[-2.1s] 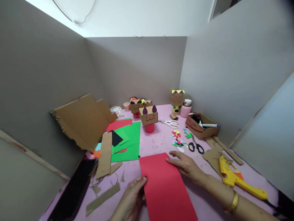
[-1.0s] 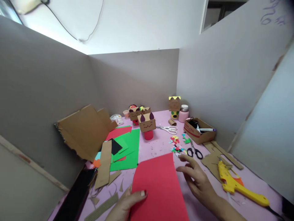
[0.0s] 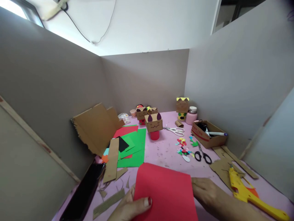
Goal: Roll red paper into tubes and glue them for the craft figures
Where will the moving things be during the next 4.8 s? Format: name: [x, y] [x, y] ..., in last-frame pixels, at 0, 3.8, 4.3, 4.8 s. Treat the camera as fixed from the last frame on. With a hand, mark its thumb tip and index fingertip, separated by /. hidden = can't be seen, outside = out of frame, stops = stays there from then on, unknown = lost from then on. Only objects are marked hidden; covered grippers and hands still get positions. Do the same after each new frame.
red paper sheet: [164, 195] [167, 176] [167, 177] [167, 179]
left hand: [154, 199]/[154, 173] [162, 186]/[161, 170] [161, 184]/[159, 171] [157, 179]/[155, 171]

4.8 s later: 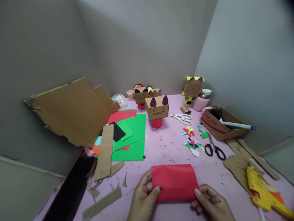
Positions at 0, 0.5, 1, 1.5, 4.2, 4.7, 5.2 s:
red paper sheet: [174, 182] [174, 180] [172, 182] [175, 186] hidden [200, 200] [182, 201]
left hand: [162, 184]/[157, 169] [169, 190]/[146, 163] [169, 193]/[150, 162] [171, 196]/[152, 164] [151, 180]/[152, 163] [165, 197]/[164, 178] unknown

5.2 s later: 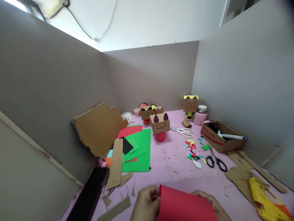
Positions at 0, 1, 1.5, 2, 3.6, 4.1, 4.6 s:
red paper sheet: [186, 206] [183, 205] [187, 200] [190, 195] hidden hidden [182, 185]
right hand: [193, 208]/[191, 204] [192, 207]/[197, 206] unknown

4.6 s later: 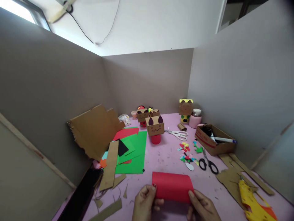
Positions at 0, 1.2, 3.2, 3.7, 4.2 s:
red paper sheet: [172, 187] [172, 186] [184, 203] [175, 203] [173, 205]
left hand: [158, 184]/[158, 192] [161, 184]/[158, 189] [162, 212]/[159, 202] [159, 210]/[157, 193] [159, 203]/[158, 189]

